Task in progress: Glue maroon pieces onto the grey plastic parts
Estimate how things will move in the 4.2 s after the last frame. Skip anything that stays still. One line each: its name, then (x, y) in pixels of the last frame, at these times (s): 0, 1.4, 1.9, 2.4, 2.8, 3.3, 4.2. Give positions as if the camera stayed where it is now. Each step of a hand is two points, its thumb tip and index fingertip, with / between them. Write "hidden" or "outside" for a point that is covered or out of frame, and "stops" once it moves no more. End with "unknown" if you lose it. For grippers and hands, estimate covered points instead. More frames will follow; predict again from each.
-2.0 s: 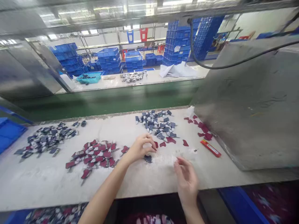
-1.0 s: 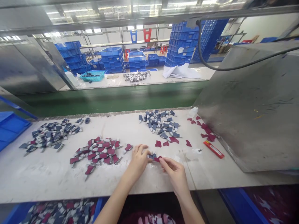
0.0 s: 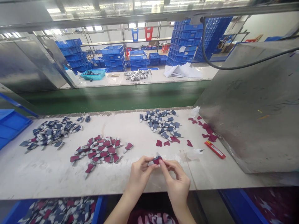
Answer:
grey plastic part: (155, 160) (159, 169) (158, 168) (157, 166) (153, 171) (151, 172) (148, 163)
maroon piece: (157, 162) (160, 174) (162, 172) (158, 169) (157, 169) (155, 169) (151, 165)
left hand: (157, 164)/(154, 160) (161, 173)/(159, 169) (156, 172)/(158, 166) (155, 171)/(159, 164) (153, 171)/(157, 169) (154, 171)/(158, 169) (149, 166)/(150, 161)
right hand: (160, 163)/(160, 164) (162, 172)/(159, 165) (159, 177)/(157, 162) (160, 164)/(158, 164) (155, 174)/(159, 166) (159, 169)/(153, 173) (154, 164)/(150, 159)

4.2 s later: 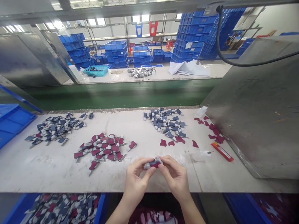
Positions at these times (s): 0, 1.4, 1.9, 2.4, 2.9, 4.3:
grey plastic part: (153, 163) (128, 151) stops
maroon piece: (156, 166) (127, 151) stops
grey plastic part: (145, 116) (145, 119) (154, 159) (152, 160) stops
translucent glue bottle: (201, 156) (212, 163) (180, 167) (173, 164) (174, 163) (171, 164)
left hand: (155, 166)/(155, 161) (141, 121)/(143, 118) (150, 162)/(151, 160) stops
right hand: (160, 165)/(155, 159) (190, 162)/(208, 157) (172, 166)/(172, 161) (167, 162)/(166, 160) (168, 161)/(167, 160) (165, 162)/(164, 161)

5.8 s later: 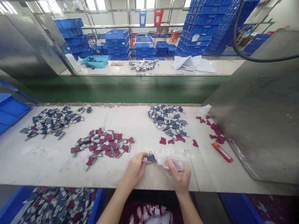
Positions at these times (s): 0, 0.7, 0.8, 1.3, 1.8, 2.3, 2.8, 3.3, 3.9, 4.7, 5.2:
grey plastic part: (149, 158) (150, 157) (150, 155) (146, 156) (144, 155) (145, 155) (146, 156) (148, 157) (150, 164) (153, 167) (153, 165)
maroon piece: (163, 141) (163, 141) (163, 141) (163, 141) (167, 138) (154, 154) (148, 159) (149, 161) (152, 170) stops
translucent glue bottle: (172, 164) (193, 155) (197, 155) (198, 157) stops
left hand: (147, 160)/(149, 157) (149, 159)/(151, 158) (149, 158)/(151, 156) (147, 159)/(146, 156) (144, 160)/(143, 156) (144, 159)/(144, 153) (146, 163)/(146, 156) (148, 162)/(147, 157) (155, 172)/(152, 165) (153, 175)/(152, 167) (151, 171)/(154, 168)
right hand: (168, 159)/(167, 168) (191, 157)/(201, 158) (194, 156)/(207, 155) (171, 155)/(173, 151) (168, 139)/(163, 138) (158, 154)/(148, 150) (151, 159)/(150, 159) (151, 161)/(150, 155) (156, 169)/(152, 164) (158, 169)/(152, 166) (158, 165)/(152, 165)

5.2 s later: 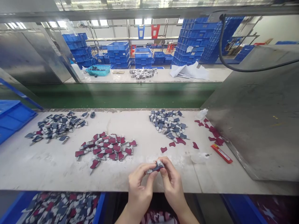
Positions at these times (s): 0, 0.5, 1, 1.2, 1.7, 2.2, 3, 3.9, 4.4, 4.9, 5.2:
grey plastic part: (156, 167) (153, 170) (155, 169) (154, 164) (154, 164) (151, 163) (128, 133) stops
maroon piece: (158, 170) (154, 167) (157, 166) (156, 163) (155, 166) (153, 166) hidden hidden hidden hidden hidden
grey plastic part: hidden hidden hidden hidden hidden hidden (163, 129) (151, 145) (151, 158) stops
translucent glue bottle: (199, 158) (199, 158) (199, 158) (199, 158) (199, 158) (199, 158) (198, 157) (199, 175) (174, 165) (172, 164) (173, 163)
left hand: (155, 171)/(158, 168) (153, 169)/(156, 166) (156, 169)/(159, 168) (154, 166)/(155, 161) (156, 168)/(155, 162) (153, 166)/(154, 163) (167, 132)/(165, 128) (149, 147)/(151, 142) (150, 160)/(150, 158) stops
right hand: (162, 165)/(156, 165) (155, 173)/(154, 167) (158, 169)/(154, 169) (161, 166)/(162, 152) (159, 169)/(156, 157) (158, 167)/(154, 156) (186, 158)/(192, 148) (191, 169)/(189, 161) (165, 162)/(166, 158) stops

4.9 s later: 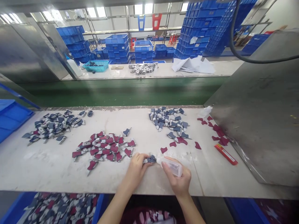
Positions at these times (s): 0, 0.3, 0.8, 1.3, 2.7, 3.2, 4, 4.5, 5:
maroon piece: (164, 150) (164, 150) (164, 150) (164, 150) (164, 150) (164, 150) (162, 150) (156, 159) (152, 163)
translucent glue bottle: (172, 166) (172, 165) (176, 168) (169, 169) (180, 168) (202, 156) (194, 153) stops
left hand: (149, 162)/(150, 159) (149, 162)/(150, 160) (149, 162)/(149, 160) (149, 163)/(149, 159) (149, 163)/(149, 159) (149, 162)/(149, 159) (147, 164)/(146, 162) (148, 161)/(147, 157) (152, 168)/(150, 159)
right hand: (163, 163)/(164, 159) (165, 162)/(165, 159) (167, 164)/(168, 163) (162, 164)/(162, 162) (174, 162)/(174, 162) (192, 155)/(210, 156) (161, 151)/(161, 148) (157, 161)/(153, 160) (154, 166)/(153, 162)

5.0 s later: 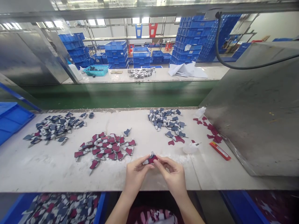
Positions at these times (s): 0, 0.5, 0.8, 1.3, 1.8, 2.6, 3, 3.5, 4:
grey plastic part: (150, 159) (153, 159) (154, 163) (154, 168) (157, 167) (158, 168) stops
maroon piece: (153, 159) (155, 160) (157, 166) (158, 170) (160, 170) (160, 172) hidden hidden hidden
left hand: (153, 164)/(151, 156) (155, 163)/(152, 157) (157, 167)/(154, 163) (158, 172)/(156, 167) (162, 172)/(158, 165) (161, 174)/(159, 167) (160, 175)/(161, 169) (159, 177)/(160, 171) (158, 176)/(159, 169)
right hand: (155, 161)/(154, 158) (157, 162)/(157, 154) (159, 164)/(155, 159) (159, 170)/(157, 163) (160, 168)/(159, 163) (160, 169)/(160, 162) (160, 170)/(160, 164) (160, 170)/(160, 165) (161, 170)/(159, 162)

